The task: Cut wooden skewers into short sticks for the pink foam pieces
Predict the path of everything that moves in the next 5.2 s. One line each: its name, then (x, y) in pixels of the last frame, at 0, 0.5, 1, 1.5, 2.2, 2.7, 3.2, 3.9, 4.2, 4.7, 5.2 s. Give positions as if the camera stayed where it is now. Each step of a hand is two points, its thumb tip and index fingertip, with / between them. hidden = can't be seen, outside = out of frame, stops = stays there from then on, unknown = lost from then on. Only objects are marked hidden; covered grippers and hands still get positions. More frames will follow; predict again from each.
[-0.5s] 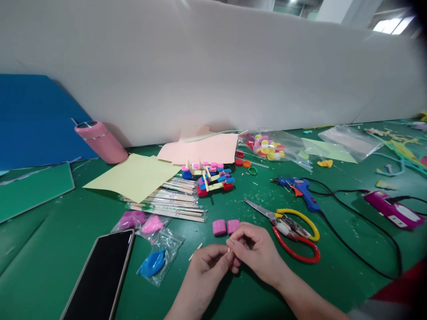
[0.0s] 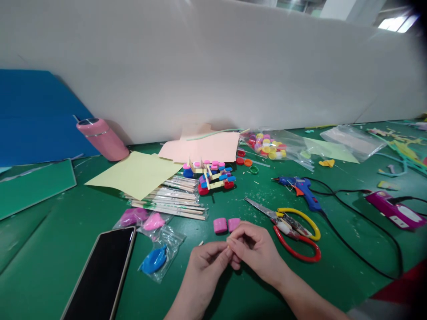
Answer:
scissors with red and yellow handles: (286, 225) (286, 225) (284, 224) (287, 224) (273, 255) stops
short wooden stick: (229, 243) (229, 243) (222, 242) (225, 239) (231, 250) (232, 249) (233, 252) (231, 251) (232, 251) (232, 251) (227, 250)
short wooden stick: (228, 243) (227, 243) (219, 242) (222, 239) (229, 249) (230, 249) (231, 251) (229, 250) (231, 250) (231, 250) (225, 249)
left hand: (235, 246)/(244, 260) (236, 246)/(245, 256) (225, 237)/(229, 240) (227, 241)/(233, 245) (232, 255)/(241, 257) (231, 256)/(241, 261) (232, 256)/(241, 266) (232, 255)/(241, 264) (232, 256)/(242, 261) (232, 255)/(239, 264) (232, 254)/(238, 270)
right hand: (229, 242)/(232, 249) (228, 241)/(230, 251) (295, 228)/(287, 212) (300, 237)/(290, 219) (285, 272)/(272, 232) (282, 271)/(269, 233) (278, 272)/(274, 248) (274, 273)/(279, 252) (275, 275)/(279, 251) (274, 272)/(278, 249) (272, 264)/(278, 250)

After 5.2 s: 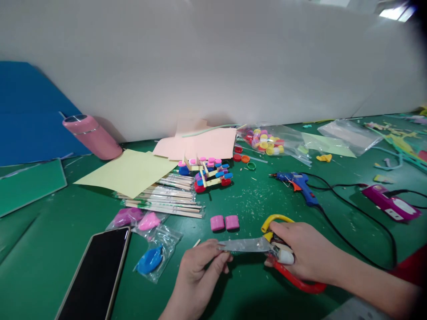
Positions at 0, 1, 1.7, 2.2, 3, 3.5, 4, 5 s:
scissors with red and yellow handles: (271, 249) (272, 250) (271, 250) (272, 247) (276, 224) (282, 218) stops
short wooden stick: (223, 249) (229, 252) (227, 252) (225, 247) (231, 249) (216, 242) (216, 246) (219, 245)
short wooden stick: (221, 248) (227, 251) (225, 252) (223, 246) (228, 248) (214, 242) (214, 246) (217, 245)
left hand: (228, 252)/(235, 269) (226, 257)/(234, 271) (228, 255)/(236, 268) (228, 253)/(236, 261) (232, 250)/(240, 256) (217, 236)/(222, 237) (218, 240)/(219, 242) (222, 240)/(228, 241)
right hand: (269, 260)/(275, 247) (272, 271)/(277, 249) (269, 256)/(276, 250) (271, 269)/(277, 251) (272, 231)/(279, 231) (269, 236)/(265, 214) (212, 265)/(209, 228) (217, 266)/(211, 229)

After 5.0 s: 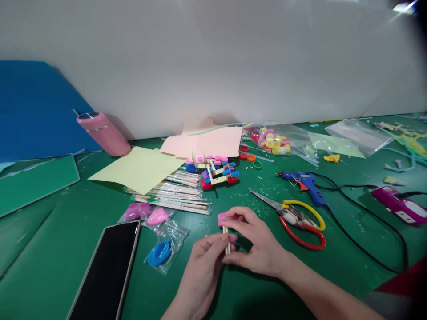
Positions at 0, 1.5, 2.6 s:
short wooden stick: (228, 240) (236, 255) (230, 255)
short wooden stick: (225, 240) (236, 257) (230, 259)
left hand: (230, 236)/(236, 236) (230, 260)/(232, 258) (175, 198)/(183, 192)
right hand: (225, 260)/(219, 225) (244, 252)/(240, 258) (245, 256)/(236, 258)

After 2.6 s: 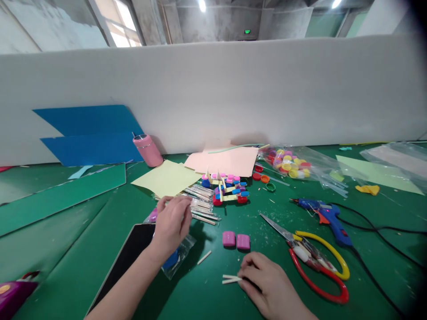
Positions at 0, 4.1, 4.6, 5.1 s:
long wooden skewer: hidden (333, 234) (303, 239) (260, 240)
long wooden skewer: hidden (333, 230) (302, 234) (258, 237)
right hand: (246, 282)/(237, 282) (392, 215)/(390, 219) (347, 209)/(338, 210) (283, 213)/(272, 212)

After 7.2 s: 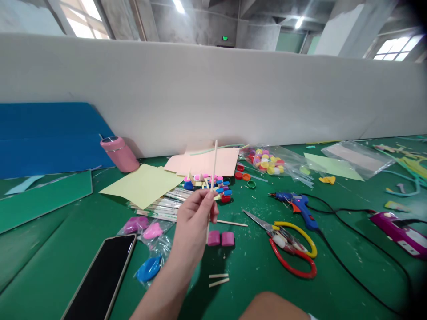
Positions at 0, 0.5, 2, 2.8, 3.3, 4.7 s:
short wooden stick: (219, 276) (219, 276) (223, 220) (211, 237) stops
long wooden skewer: (211, 188) (174, 212) (218, 251) (209, 258) (209, 256) (207, 272)
left hand: (214, 194)/(217, 196) (182, 212)/(183, 215) (220, 258)/(222, 270) (212, 246)/(220, 257) (213, 247)/(221, 257) (215, 246)/(223, 260)

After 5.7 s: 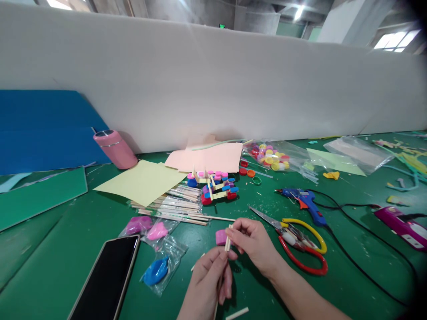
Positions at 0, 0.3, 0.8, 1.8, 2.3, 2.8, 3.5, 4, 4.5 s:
short wooden stick: (229, 240) (229, 240) (228, 240) (251, 209) (241, 235) (233, 238) (230, 241) (230, 241) (224, 239)
long wooden skewer: (221, 272) (221, 272) (221, 271) (140, 286) (227, 257) (229, 271) (224, 262) (225, 261) (220, 264)
left hand: (228, 248)/(237, 258) (227, 248)/(236, 259) (228, 248)/(236, 258) (161, 279)/(185, 269) (231, 254)/(241, 271) (234, 253)/(241, 266) (228, 249)/(235, 260) (227, 249)/(235, 262) (225, 247)/(232, 260)
right hand: (225, 230)/(232, 240) (225, 230)/(232, 241) (224, 230)/(231, 240) (255, 199)/(252, 208) (239, 223)/(242, 231) (229, 230)/(235, 237) (225, 238)/(232, 242) (224, 240)/(231, 244) (229, 239)/(220, 229)

